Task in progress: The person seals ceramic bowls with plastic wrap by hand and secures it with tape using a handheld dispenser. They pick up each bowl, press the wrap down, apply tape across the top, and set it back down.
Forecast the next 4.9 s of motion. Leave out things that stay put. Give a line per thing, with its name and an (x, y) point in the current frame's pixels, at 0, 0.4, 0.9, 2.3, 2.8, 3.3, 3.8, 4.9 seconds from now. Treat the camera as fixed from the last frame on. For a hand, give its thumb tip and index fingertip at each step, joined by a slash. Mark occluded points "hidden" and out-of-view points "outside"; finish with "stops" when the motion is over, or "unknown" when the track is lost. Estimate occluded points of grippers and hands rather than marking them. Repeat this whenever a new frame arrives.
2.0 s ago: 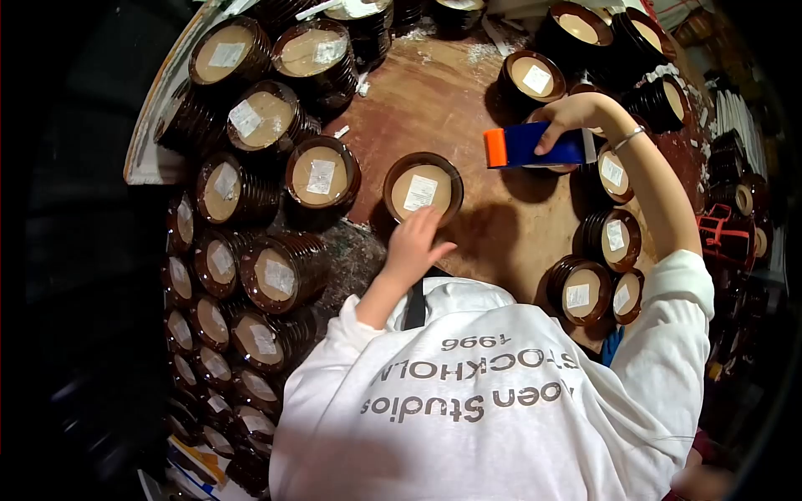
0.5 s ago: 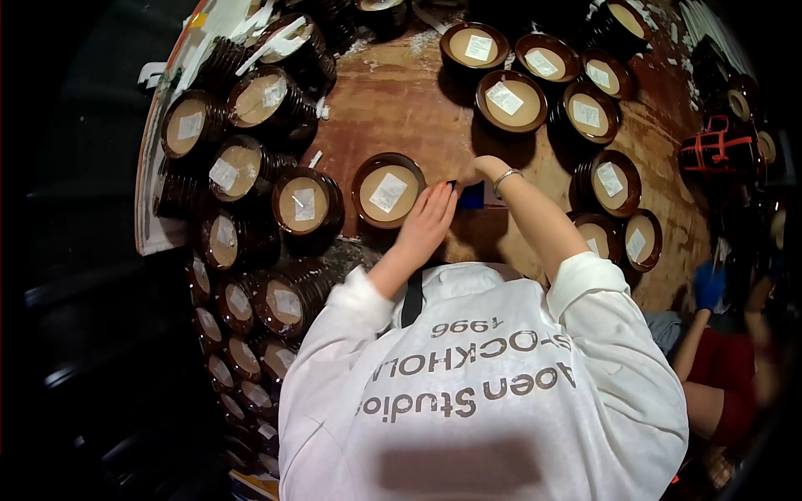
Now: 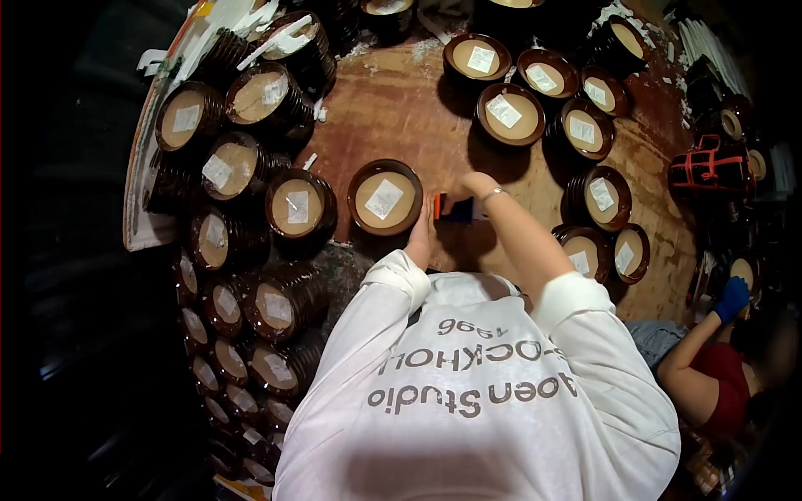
blue and orange tape dispenser: (459, 208) (500, 199) (485, 192) (458, 202) (436, 224) (450, 208) (477, 135) (422, 108)
stack of brown ceramic bowls with label: (385, 198) (385, 198) (385, 200) (397, 187) stops
left hand: (434, 229)/(449, 209) (431, 235)/(446, 216) (409, 243)/(420, 221) (344, 204)/(343, 193) (385, 198)/(393, 191) (248, 183)/(251, 178) (330, 222)/(339, 222) (352, 208)/(359, 210)
right hand: (446, 213)/(458, 210) (492, 201)/(500, 201) (481, 191)/(483, 196) (464, 241)/(452, 202) (451, 259)/(438, 221) (477, 242)/(463, 209) (504, 148)/(508, 123) (419, 117)/(453, 78)

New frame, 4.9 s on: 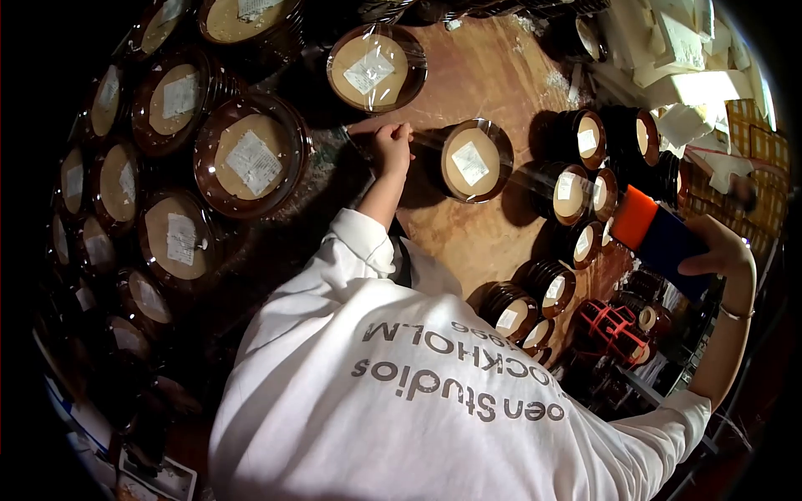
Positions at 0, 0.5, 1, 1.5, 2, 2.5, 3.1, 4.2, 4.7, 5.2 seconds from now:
blue and orange tape dispenser: (660, 238) (652, 218) (653, 222) (646, 226) (606, 218) (577, 221) (570, 230) (491, 218) (480, 205) (483, 198)
stack of brown ceramic bowls with label: (475, 162) (475, 162) (475, 162) (475, 162) (477, 162) (473, 161) (471, 158) (483, 133) (476, 113) (479, 116)
left hand: (407, 126)/(407, 133) (417, 132)/(420, 137) (422, 135)/(417, 140) (420, 139)/(421, 140) (469, 217)/(490, 156) (458, 213)/(498, 177) (474, 202)/(490, 168) (490, 128)/(494, 109) (499, 80)/(465, 86) (461, 103)/(464, 75)
right hand: (681, 272)/(678, 249) (675, 253)/(671, 227) (678, 256)/(665, 233) (668, 255)/(653, 231) (612, 231)/(613, 218) (576, 226)/(581, 217) (569, 235)/(570, 231) (510, 219)/(490, 216) (501, 202)/(485, 201) (507, 196)/(493, 193)

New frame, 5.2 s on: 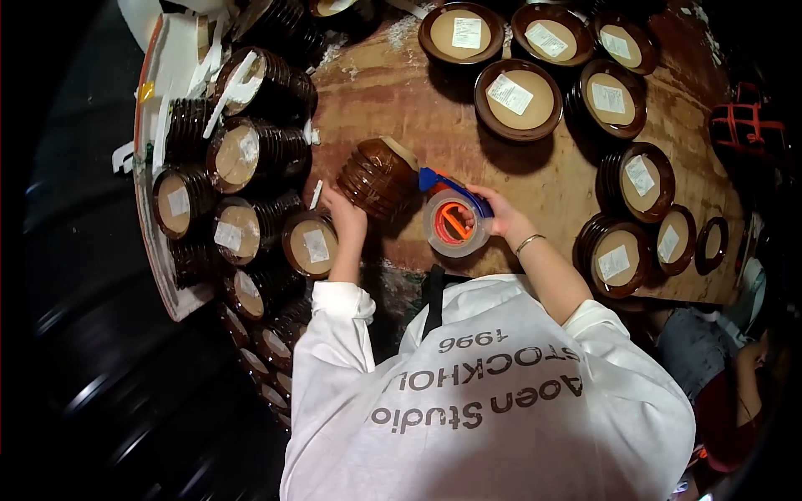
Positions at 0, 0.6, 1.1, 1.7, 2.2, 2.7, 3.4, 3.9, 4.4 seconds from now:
blue and orange tape dispenser: (455, 214) (467, 206) (449, 215) (454, 224) (449, 222) (532, 252) (508, 244) (533, 198) (510, 207)
stack of brown ceramic bowls with label: (378, 178) (390, 166) (386, 159) (397, 173) (400, 172) (401, 168) (402, 163) (412, 154) (396, 168)
left hand: (358, 195)/(337, 180) (361, 166)/(370, 129) (373, 168)/(371, 177) (387, 214)/(342, 184) (404, 218)/(406, 162) unknown
right hand: (472, 184)/(460, 197) (489, 181)/(474, 192) (456, 196)/(444, 215) (452, 222)/(455, 235) (446, 227)/(449, 237) (525, 257)/(531, 260) (492, 235)/(496, 244) (514, 221)/(536, 210) (466, 221)/(491, 188)

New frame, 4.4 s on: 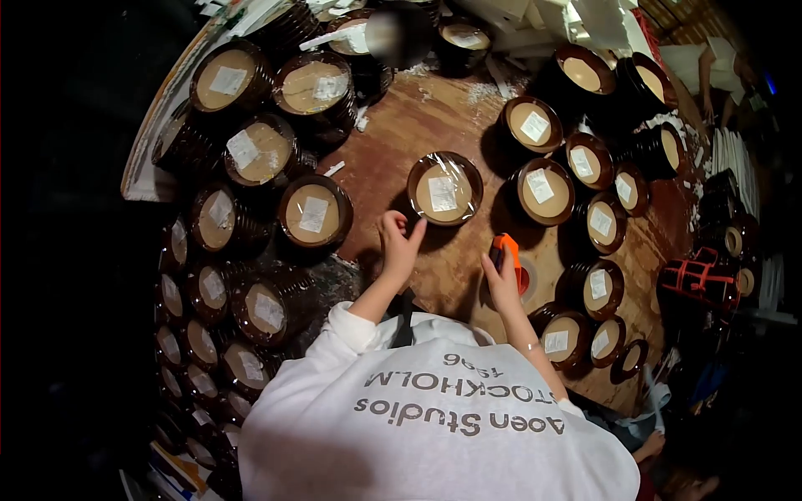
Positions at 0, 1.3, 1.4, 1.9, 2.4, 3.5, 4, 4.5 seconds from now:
stack of brown ceramic bowls with label: (445, 189) (289, 214) (283, 221) (285, 223) (293, 225) stops
left hand: (423, 224)/(403, 217) (281, 246)/(298, 232) (275, 251)/(293, 237) (273, 249)/(296, 235) (283, 252)/(305, 239) (348, 251)/(354, 244) (416, 242)/(406, 232) (526, 194)/(503, 183)
right hand: (479, 257)/(500, 243) (314, 192)/(317, 189) (304, 197)/(315, 191) (302, 198)/(327, 184) (349, 215)/(366, 201) (538, 202)/(505, 211) (535, 197)/(521, 200) (563, 228)/(556, 236)

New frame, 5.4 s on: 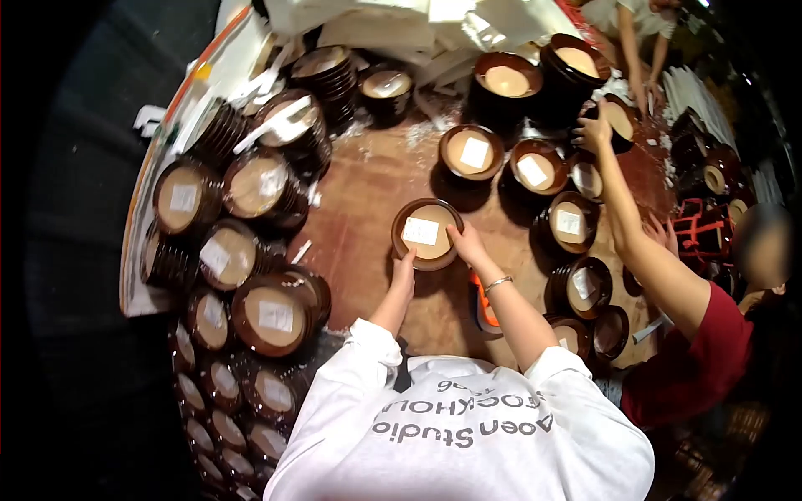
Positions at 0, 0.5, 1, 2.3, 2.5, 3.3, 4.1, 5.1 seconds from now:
blue and orange tape dispenser: (485, 307) (485, 307) (486, 303) (420, 394) (423, 395) (432, 393) (616, 309) (420, 294)
stack of brown ceramic bowls with label: (427, 234) (401, 295) (401, 297) (421, 290) stops
left hand: (413, 248)/(405, 243) (390, 314)/(387, 305) (372, 283)/(383, 279) (409, 397)/(412, 375) (411, 397)/(415, 382) (396, 342)/(397, 338) (342, 291)/(349, 291) (367, 295)/(366, 299)
right hand: (448, 227)/(454, 224) (435, 295)/(449, 280) (468, 314)/(486, 305) (437, 405)/(430, 376) (438, 406)/(431, 374) (455, 411)/(446, 378) (642, 347)/(631, 284) (435, 317)/(450, 282)

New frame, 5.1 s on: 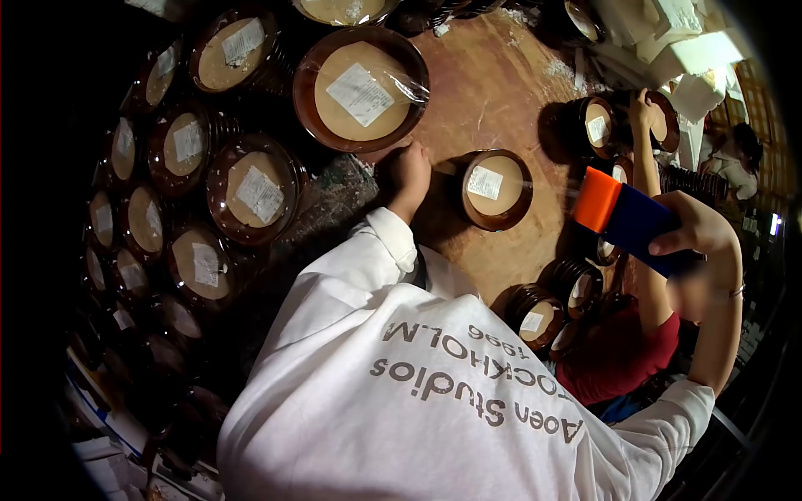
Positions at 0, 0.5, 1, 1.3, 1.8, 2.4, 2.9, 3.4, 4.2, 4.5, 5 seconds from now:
blue and orange tape dispenser: (633, 220) (635, 228) (628, 236) (629, 232) (620, 226) (574, 266) (565, 294) (554, 301) (526, 250) (525, 243) (542, 237)
stack of brown ceramic bowls with label: (495, 189) (495, 189) (495, 189) (495, 189) (495, 189) (497, 182) (498, 184) (514, 198) (495, 181) stops
left hand: (427, 150)/(421, 153) (439, 160)/(443, 167) (451, 162)/(448, 164) (444, 162)/(453, 175) (499, 260)/(515, 231) (472, 204)/(486, 198) (470, 215)/(491, 201) (495, 245)/(521, 236) (476, 227)/(500, 218) unknown
right hand: (654, 254)/(644, 230) (654, 258)/(641, 231) (647, 263)/(638, 242) (644, 256)/(637, 236) (631, 245)/(625, 227) (581, 276)/(572, 274) (569, 307)/(560, 302) (549, 299)/(551, 304) (516, 245)/(523, 248) (516, 237)/(519, 226) (509, 228)/(512, 218)

